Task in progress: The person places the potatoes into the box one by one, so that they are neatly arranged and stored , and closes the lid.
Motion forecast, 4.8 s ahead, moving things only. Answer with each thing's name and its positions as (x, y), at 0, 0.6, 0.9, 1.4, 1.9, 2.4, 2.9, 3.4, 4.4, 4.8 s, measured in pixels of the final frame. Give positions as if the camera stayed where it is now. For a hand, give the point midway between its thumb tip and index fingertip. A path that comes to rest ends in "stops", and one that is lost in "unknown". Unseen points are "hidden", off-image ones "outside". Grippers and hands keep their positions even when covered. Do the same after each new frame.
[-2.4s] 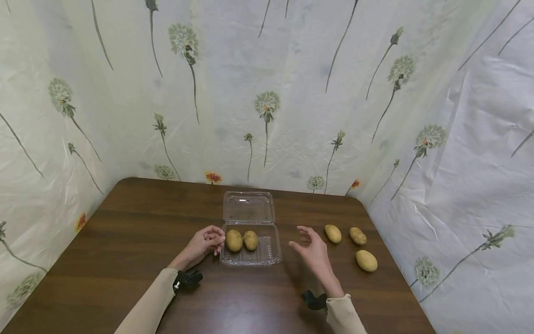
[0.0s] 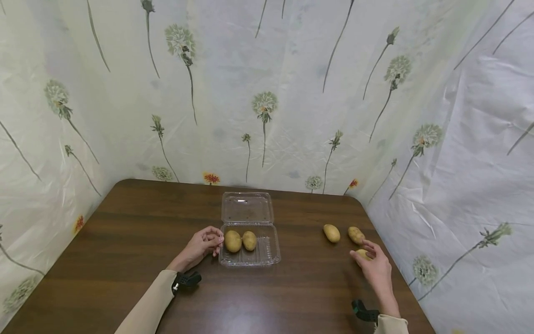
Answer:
right hand: (365, 241) (368, 244) (371, 246) stops

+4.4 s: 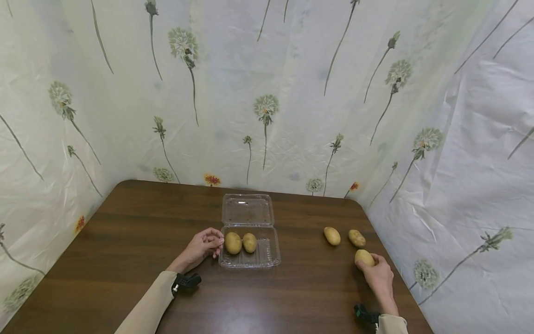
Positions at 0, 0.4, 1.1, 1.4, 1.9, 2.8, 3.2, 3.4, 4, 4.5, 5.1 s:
large oval yellow potato: (365, 259) (365, 257) (360, 255) (357, 254) (349, 249) (329, 240) (321, 239) (317, 239) (301, 231) (285, 227) (272, 226)
right hand: (371, 254) (371, 252) (366, 251) (363, 249) (356, 244) (337, 234) (328, 233) (324, 233) (309, 227) (294, 223) (281, 222)

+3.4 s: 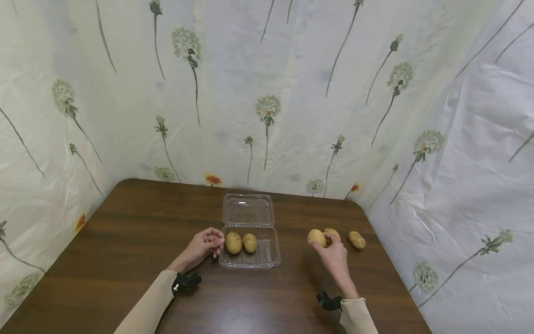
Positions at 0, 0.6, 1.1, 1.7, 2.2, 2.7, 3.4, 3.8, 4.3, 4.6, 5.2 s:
large oval yellow potato: (317, 239) (301, 232) (286, 228) (272, 226) (267, 228) (264, 231) (262, 234) stops
right hand: (325, 234) (309, 228) (294, 224) (281, 222) (276, 224) (272, 226) (270, 230) stops

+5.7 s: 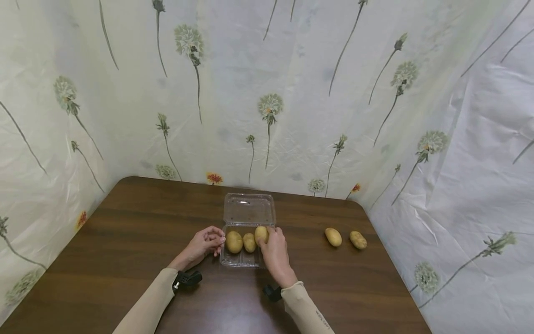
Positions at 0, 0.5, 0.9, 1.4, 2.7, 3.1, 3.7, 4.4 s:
right hand: (273, 231) (273, 231) (275, 232) (274, 232) (273, 233) (272, 231) (275, 228) (284, 230)

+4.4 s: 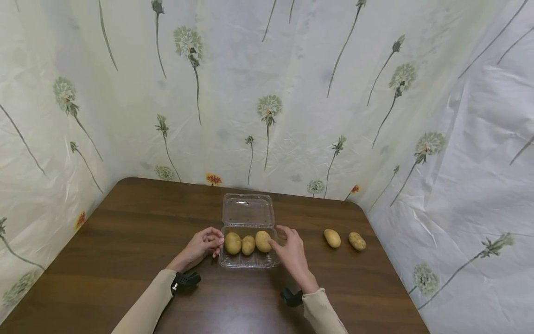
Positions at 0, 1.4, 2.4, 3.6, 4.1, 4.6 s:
right hand: (283, 231) (312, 234) (338, 230) (343, 229) (342, 231) (342, 233)

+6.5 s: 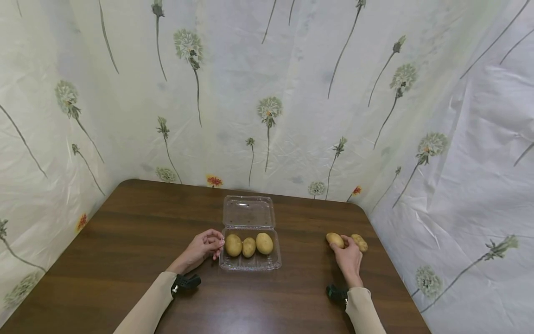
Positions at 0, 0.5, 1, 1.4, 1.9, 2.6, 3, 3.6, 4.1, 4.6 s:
smooth elongated yellow potato: (335, 240) (335, 240) (335, 240) (333, 240) (328, 239) (316, 234) (311, 232) (303, 235) (292, 236) (278, 239)
right hand: (344, 237) (345, 236) (344, 236) (342, 236) (337, 235) (325, 230) (321, 229) (313, 231) (302, 232) (289, 235)

